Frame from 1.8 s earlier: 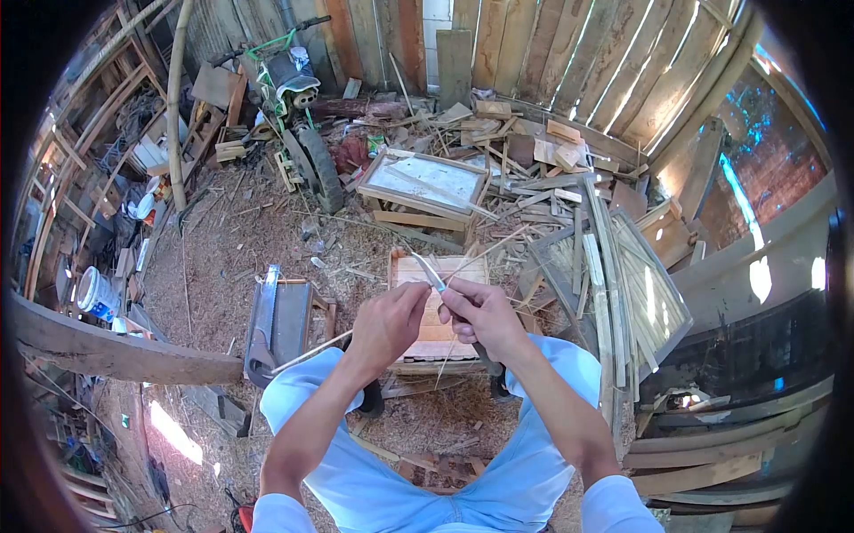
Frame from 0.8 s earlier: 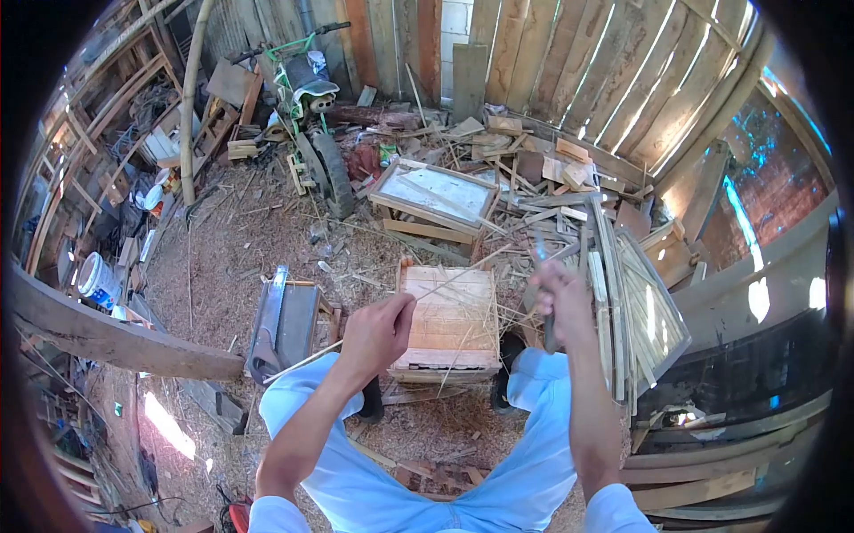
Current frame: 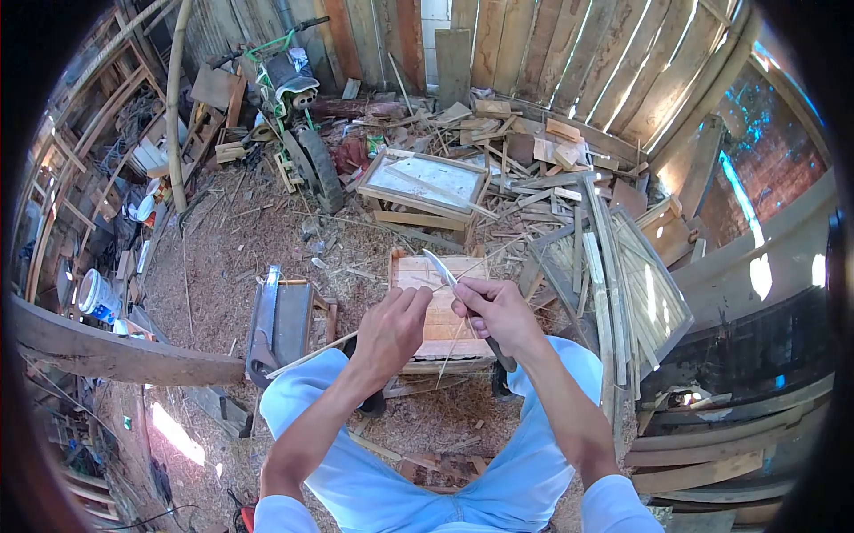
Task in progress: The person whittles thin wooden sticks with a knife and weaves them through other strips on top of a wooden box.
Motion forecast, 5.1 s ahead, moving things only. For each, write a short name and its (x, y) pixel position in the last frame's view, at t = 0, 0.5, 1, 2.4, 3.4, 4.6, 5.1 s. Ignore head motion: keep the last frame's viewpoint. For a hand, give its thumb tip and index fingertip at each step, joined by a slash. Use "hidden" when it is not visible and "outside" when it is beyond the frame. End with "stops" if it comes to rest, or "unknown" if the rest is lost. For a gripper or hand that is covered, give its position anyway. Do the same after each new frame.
knife with dark handle: (466, 298) (506, 283) (512, 269) (508, 265) (460, 300) (464, 299) (493, 285)
long thin wooden stick: (408, 306) (407, 308) (394, 297) (392, 290) (403, 302) stops
left hand: (421, 305)/(425, 299) (413, 317)/(419, 307) (403, 292)/(403, 291) (408, 284)/(407, 280) (422, 296)/(425, 291) stops
right hand: (460, 283)/(447, 289) (500, 261)/(488, 264) (508, 259)/(500, 247) (501, 263)/(501, 242) (455, 293)/(440, 283) (455, 294)/(447, 264) (489, 271)/(475, 266)

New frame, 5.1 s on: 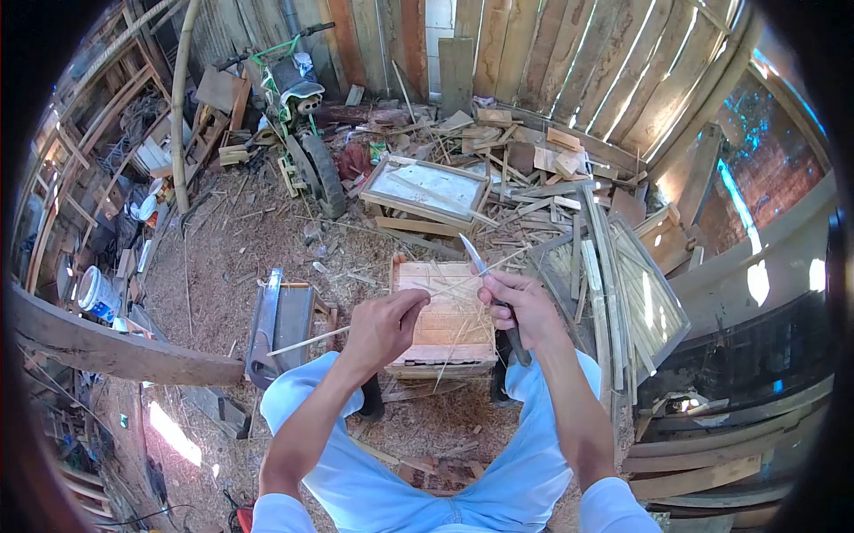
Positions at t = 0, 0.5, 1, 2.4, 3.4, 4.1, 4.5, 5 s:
knife with dark handle: (492, 289) (549, 280) (517, 269) (457, 304) (525, 278) (556, 267) (494, 282) (472, 300)
long thin wooden stick: (408, 305) (387, 303) (400, 288) (410, 306) (409, 299) (404, 292) (424, 302) (428, 295)
left hand: (422, 303)/(425, 296) (401, 302)/(404, 295) (397, 294)/(403, 287) (428, 302)/(432, 290) (405, 309)/(416, 294) (398, 300)/(401, 291) (433, 302)/(433, 296) (425, 300)/(423, 296)
right hand: (489, 276)/(475, 271) (543, 256)/(535, 254) (516, 259)/(511, 235) (456, 294)/(439, 284) (523, 258)/(508, 243) (557, 247)/(544, 233) (487, 262)/(473, 263) (470, 287)/(455, 275)

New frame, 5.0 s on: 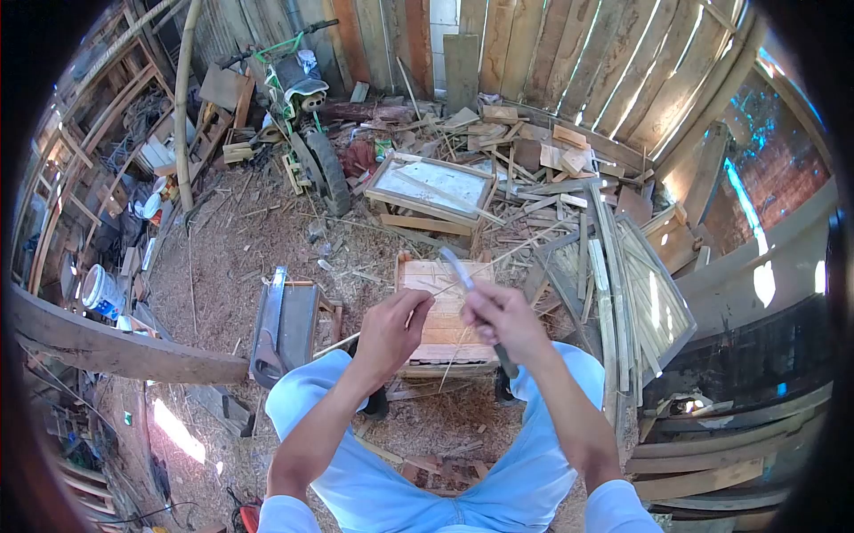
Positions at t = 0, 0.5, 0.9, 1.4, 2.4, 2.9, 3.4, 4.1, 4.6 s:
knife with dark handle: (478, 301) (487, 303) (516, 288) (480, 307) (484, 307) (515, 289) (500, 296) (495, 294) (515, 289)
right hand: (477, 288)/(461, 275) (483, 287)/(468, 282) (514, 272)/(500, 259) (480, 291)/(463, 279) (479, 294)/(465, 284) (516, 272)/(502, 261) (498, 283)/(484, 277) (497, 281)/(481, 273) (513, 279)/(497, 269)

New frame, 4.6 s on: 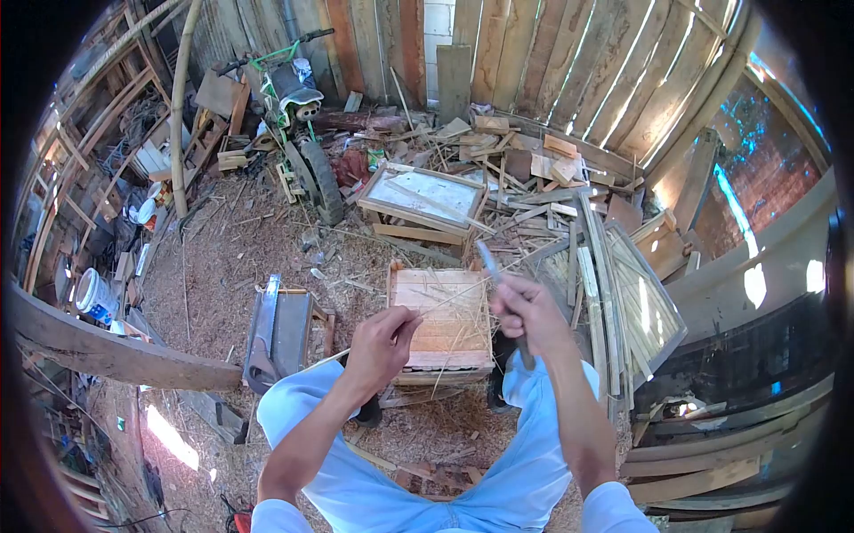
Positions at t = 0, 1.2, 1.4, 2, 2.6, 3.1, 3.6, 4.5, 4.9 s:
knife with dark handle: (504, 296) (480, 310) (509, 295) (498, 299) (486, 308) (488, 310) (520, 293) (490, 306) (467, 318)
right hand: (503, 286)/(487, 276) (480, 300)/(463, 288) (499, 284)/(483, 270) (493, 287)/(479, 273) (482, 297)/(466, 285) (488, 296)/(472, 293) (517, 278)/(503, 265) (486, 296)/(471, 288) (464, 311)/(450, 306)

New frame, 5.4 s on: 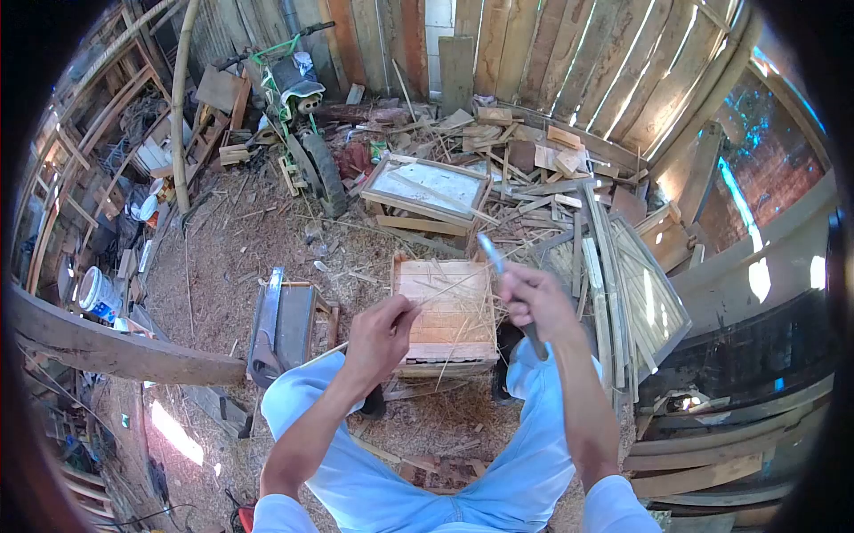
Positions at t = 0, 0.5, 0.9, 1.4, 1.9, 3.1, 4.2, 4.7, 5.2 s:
knife with dark handle: (512, 289) (519, 286) (527, 281) (550, 270) (553, 256) (458, 307) (531, 278) stops
long thin wooden stick: (420, 304) (418, 300) (412, 298) (404, 293) (430, 289) (427, 298) (422, 308) (417, 306) (407, 301)
left hand: (416, 310)/(409, 312) (409, 308)/(401, 309) (401, 306)/(397, 304) (391, 300)/(385, 300) (406, 301)/(400, 303) (426, 302)/(428, 297) (419, 310)/(419, 306) (415, 308)/(416, 304) (413, 301)/(412, 298)
right hand: (502, 279)/(489, 271) (515, 270)/(501, 260) (525, 263)/(513, 255) (547, 253)/(537, 239) (553, 227)/(547, 213) (456, 296)/(439, 289) (531, 258)/(516, 250) (528, 258)/(512, 247) (536, 259)/(522, 246)

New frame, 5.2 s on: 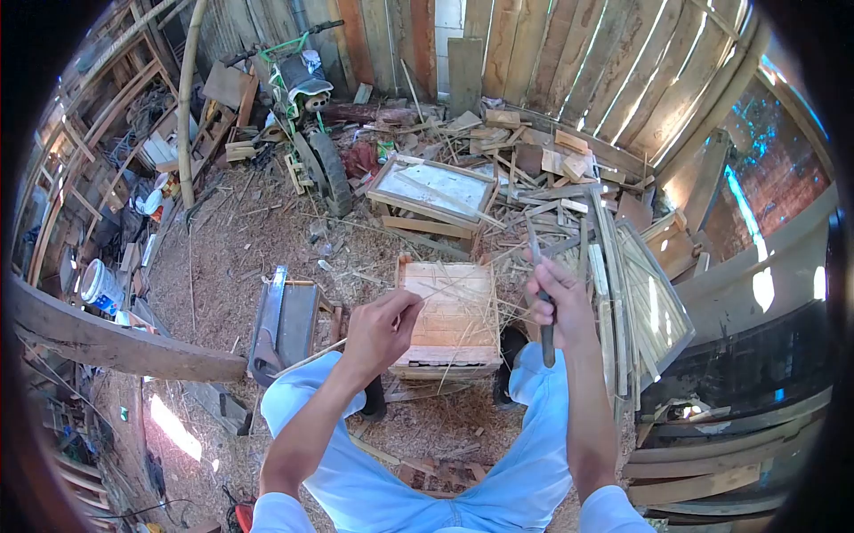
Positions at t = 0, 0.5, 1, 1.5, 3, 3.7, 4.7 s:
knife with dark handle: (542, 284) (465, 314) (532, 290) (489, 313) (517, 295) (562, 280) (527, 290)
left hand: (418, 304)/(417, 301) (436, 309)/(438, 305) (427, 315)/(429, 310) (430, 306)/(432, 299) (430, 312)/(432, 306) (412, 307)/(412, 304) (425, 316)/(427, 312)
right hand: (543, 265)/(530, 251) (465, 305)/(447, 296) (532, 272)/(514, 260) (489, 298)/(476, 280) (516, 276)/(498, 265) (568, 262)/(559, 247) (522, 272)/(509, 262)

